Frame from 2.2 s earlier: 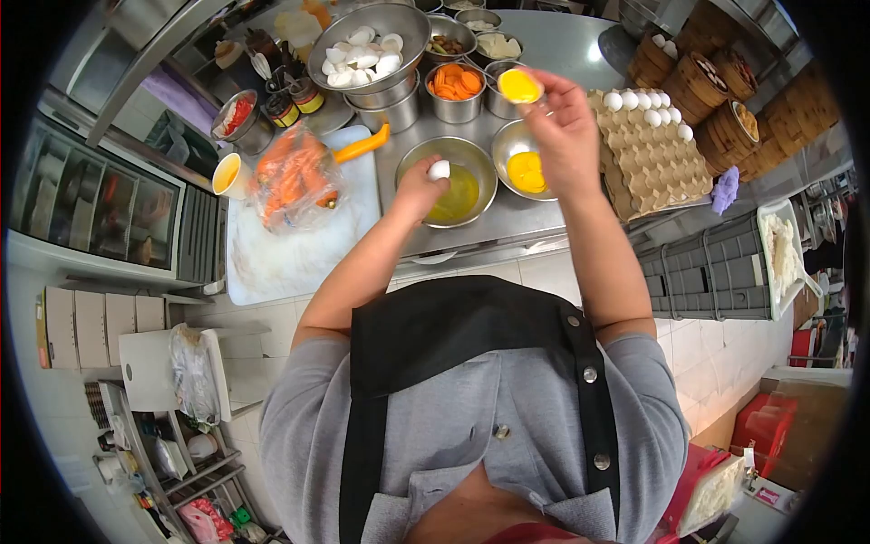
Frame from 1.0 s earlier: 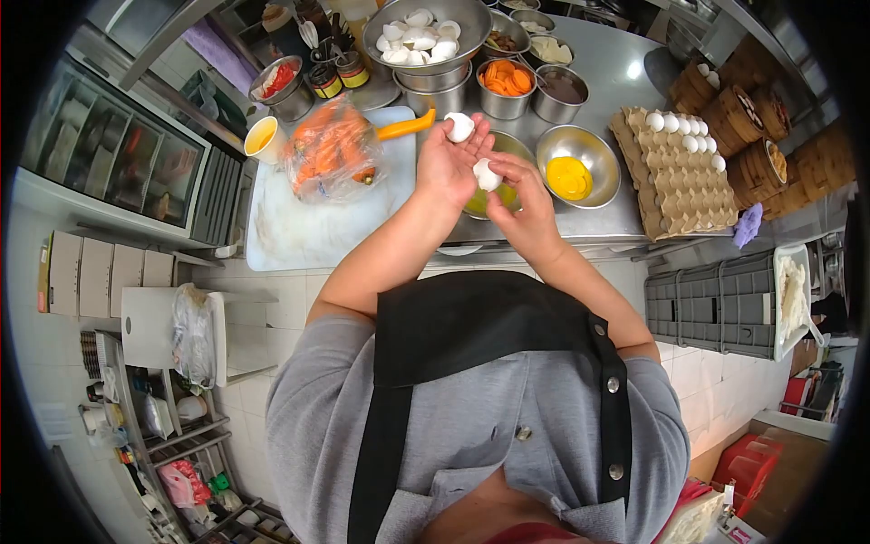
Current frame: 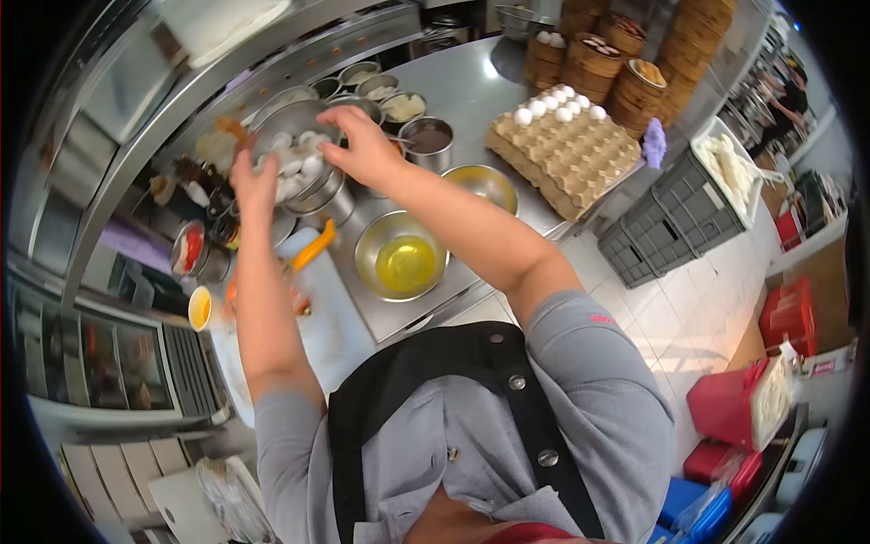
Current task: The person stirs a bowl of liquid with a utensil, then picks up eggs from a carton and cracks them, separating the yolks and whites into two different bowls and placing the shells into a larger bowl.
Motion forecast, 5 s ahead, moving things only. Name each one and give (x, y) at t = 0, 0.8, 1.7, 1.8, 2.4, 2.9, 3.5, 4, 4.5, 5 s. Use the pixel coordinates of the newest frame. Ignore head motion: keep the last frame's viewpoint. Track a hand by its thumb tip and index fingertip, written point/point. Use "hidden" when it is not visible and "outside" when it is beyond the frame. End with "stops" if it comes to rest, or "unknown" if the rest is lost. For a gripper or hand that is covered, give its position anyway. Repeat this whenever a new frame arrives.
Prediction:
white egg: (597, 113) (596, 108) (557, 223) (549, 231) (415, 244) (396, 250) (402, 254) (399, 249) (402, 245) (409, 231)
left hand: (273, 153)/(254, 135) (469, 210)/(475, 202) (435, 212)/(442, 202) (443, 221)/(449, 210) (418, 253)/(419, 226) (403, 253)/(401, 227) (402, 257)/(402, 235) (396, 250)/(401, 232) (397, 251)/(403, 233) (384, 258)/(377, 239)
right hand: (325, 148)/(323, 119) (592, 114)/(594, 102) (548, 237)/(556, 217) (545, 239)/(552, 218) (426, 244)/(426, 238) (410, 260)/(396, 236) (410, 265)/(395, 244) (403, 259)/(390, 241) (407, 255)/(396, 237) (419, 227)/(408, 218)

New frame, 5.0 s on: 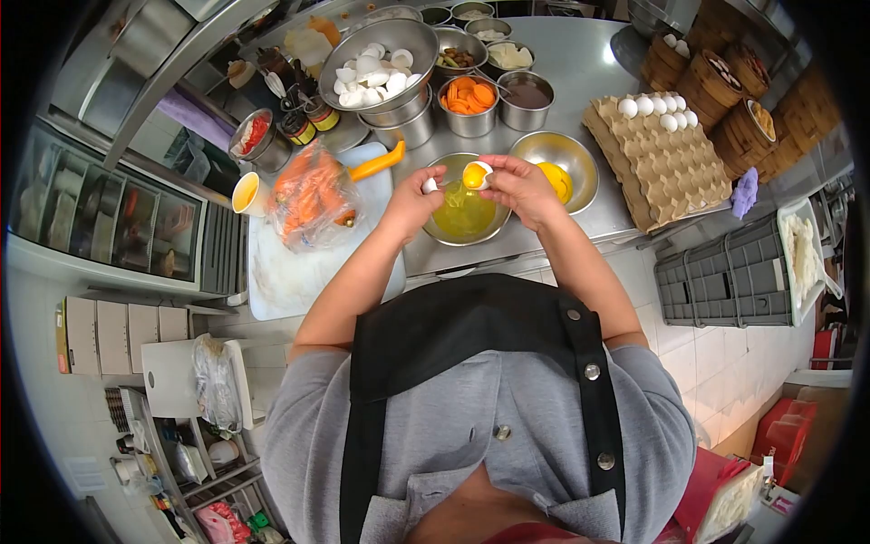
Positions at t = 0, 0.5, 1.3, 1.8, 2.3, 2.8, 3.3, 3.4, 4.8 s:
white egg: (477, 175) (473, 159) (481, 145) (474, 177) (476, 181) (478, 180) (560, 155) (564, 164) hidden
white egg: (628, 107) (628, 107) (628, 107) (628, 107) (628, 107) (628, 107) (628, 107) (628, 107) (649, 108)
white eggshell half: (430, 185) (446, 167) (440, 162) (447, 168) (452, 168) (452, 158) (526, 141) (530, 150) hidden
left hand: (443, 196)/(443, 174) (451, 175)/(442, 148) (440, 171)/(435, 145) (452, 179)/(434, 147) (459, 177)/(437, 149) (462, 167)/(445, 143) (538, 152)/(517, 119) (540, 159)/(520, 125) (451, 87)/(457, 69)
right hand: (489, 176)/(481, 163) (477, 171)/(470, 146) (486, 158)/(486, 126) (483, 184)/(484, 166) (484, 188)/(484, 171) (491, 182)/(487, 172) (561, 171)/(562, 147) (581, 175)/(568, 155) (644, 121)/(651, 98)

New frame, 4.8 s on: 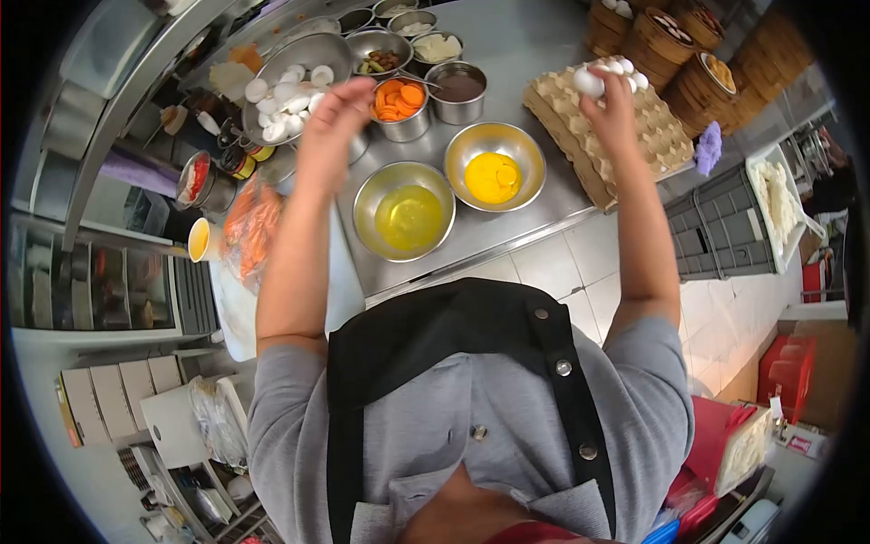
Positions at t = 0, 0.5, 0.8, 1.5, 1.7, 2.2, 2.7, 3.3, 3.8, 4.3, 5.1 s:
white egg: (589, 82) (577, 208) (509, 201) (395, 206) (396, 210) (400, 214) (394, 215) (393, 204) (384, 204) (386, 177) (402, 200)
small white eggshell piece: hidden hidden hidden hidden hidden hidden (371, 222) (373, 221) (375, 216) (368, 206) (372, 203)
left hand: (362, 106)/(366, 85) (495, 188)/(506, 175) (497, 209)/(512, 172) (398, 216)/(399, 188) (395, 221)/(402, 191) (395, 218)/(406, 199) (365, 217)/(383, 204) (360, 216)/(380, 199) (358, 212)/(379, 196) (349, 205)/(373, 183) (376, 206)/(384, 184)
right hand: (586, 96)/(591, 71) (567, 219)/(579, 199) (527, 191)/(516, 184) (401, 218)/(394, 191) (403, 223)/(394, 199) (410, 223)/(398, 205) (406, 217)/(392, 197) (405, 205)/(390, 181) (395, 208)/(375, 187) (401, 184)/(380, 157) (415, 203)/(403, 180)

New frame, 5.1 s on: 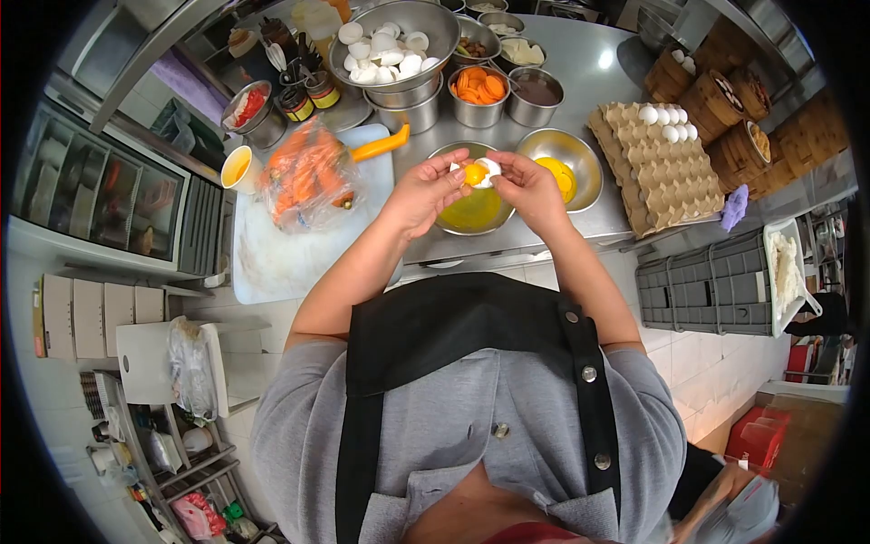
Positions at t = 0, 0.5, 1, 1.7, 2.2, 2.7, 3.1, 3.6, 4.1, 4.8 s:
white egg: (483, 173) (489, 176) (502, 143) (497, 162) (560, 134) (570, 163) (472, 166) (371, 26) hidden hidden
white egg: (670, 133) (670, 133) (670, 133) (670, 133) (670, 133) (670, 133) (670, 133) (670, 133) (674, 130) (635, 224)
small white eggshell piece: (454, 167) (453, 173) (452, 188) (469, 169) (458, 169) (457, 161) hidden hidden hidden hidden
left hand: (461, 170)/(468, 154) (457, 171)/(464, 161) (457, 196)/(457, 167) (464, 154)/(476, 144) (469, 170)/(462, 161) (465, 168)/(466, 143) (463, 144)/(486, 147) (396, 22)/(375, 10) (442, 89)/(443, 69) (481, 169)/(485, 164)
right hand: (495, 179)/(488, 155) (506, 177)/(496, 158) (523, 141)/(509, 120) (512, 163)/(500, 146) (580, 139)/(560, 118) (580, 170)/(570, 149) (491, 171)/(491, 142) (654, 131)/(654, 119) (665, 128)/(673, 123) (626, 230)/(643, 216)

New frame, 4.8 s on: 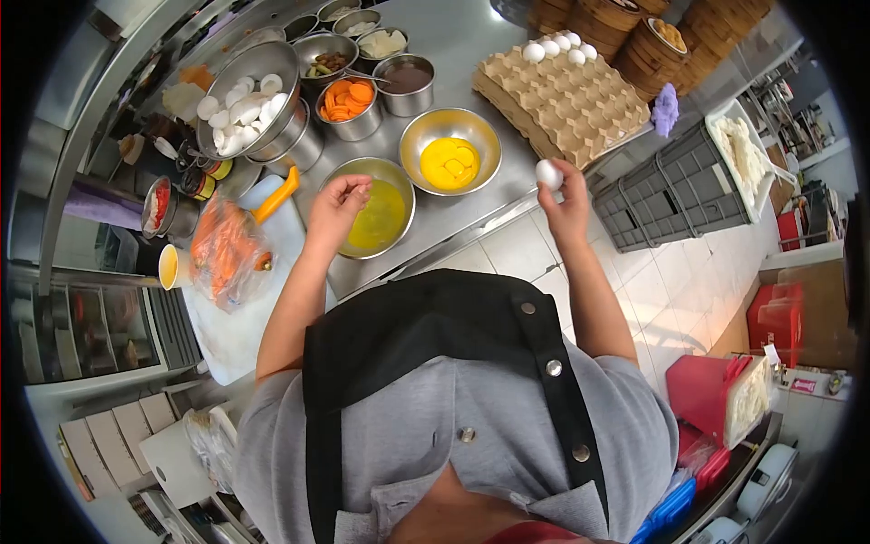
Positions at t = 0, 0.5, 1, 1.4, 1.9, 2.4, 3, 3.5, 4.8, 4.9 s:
white egg: (549, 174) (511, 179) (373, 211) (357, 217) (364, 207) (366, 195) (358, 166) (337, 139) (395, 111) (428, 106)
small white eggshell piece: hidden hidden hidden hidden hidden (339, 210) (334, 186) (324, 187) (374, 211) (373, 212)
left hand: (363, 188)/(367, 180) (401, 188)/(405, 170) (372, 223)/(379, 192) (357, 227)/(363, 200) (363, 212)/(369, 191) (339, 208)/(350, 192) (336, 192)/(336, 166) (326, 194)/(325, 166) (370, 218)/(362, 188) (370, 225)/(369, 190)
right hand: (541, 185)/(554, 163) (512, 186)/(515, 166) (380, 203)/(381, 195) (364, 227)/(353, 204) (363, 222)/(354, 197) (378, 194)/(368, 181) (364, 180)/(349, 158) (351, 161)/(324, 136) (416, 117)/(404, 96) (440, 116)/(435, 92)

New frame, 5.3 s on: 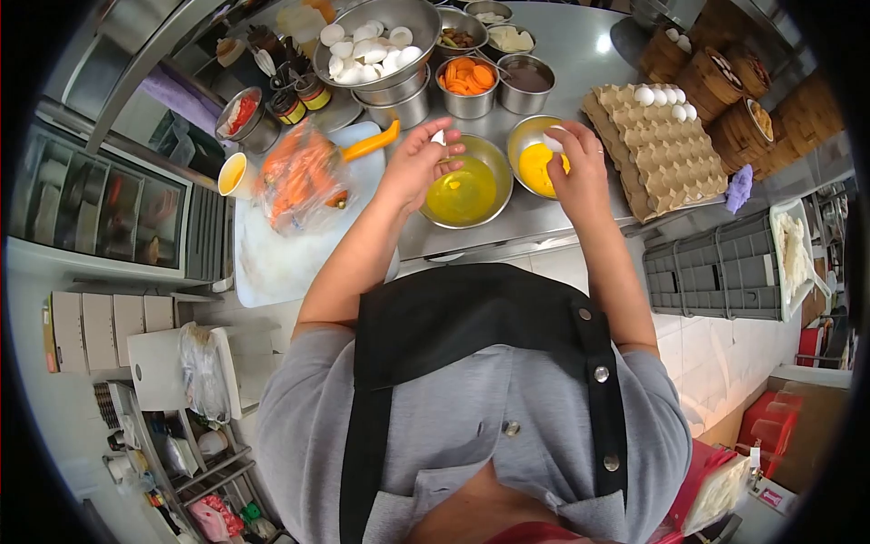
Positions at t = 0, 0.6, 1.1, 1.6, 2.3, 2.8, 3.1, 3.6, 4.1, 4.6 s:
white egg: (553, 141) (464, 171) (463, 162) (461, 172) (442, 149) (556, 122) (559, 122) (424, 52) hidden hidden
white egg: (644, 97) (644, 97) (644, 97) (644, 97) (644, 97) (644, 97) (644, 97) (644, 97) (643, 95) (667, 153)
small white eggshell piece: (438, 137) (400, 154) (389, 159) (390, 158) (393, 156) (422, 151) (463, 167) hidden hidden hidden
left hand: (445, 149)/(449, 123) (408, 162)/(407, 137) (397, 166)/(395, 141) unknown
right hand: (559, 156)/(553, 130) (472, 175)/(463, 159) (469, 170)/(461, 153) (468, 179)/(460, 161) (459, 146)/(449, 135) (564, 135)/(560, 111) (566, 142)/(562, 118) (588, 123)/(594, 100) (650, 104)/(639, 88) (658, 161)/(673, 148)

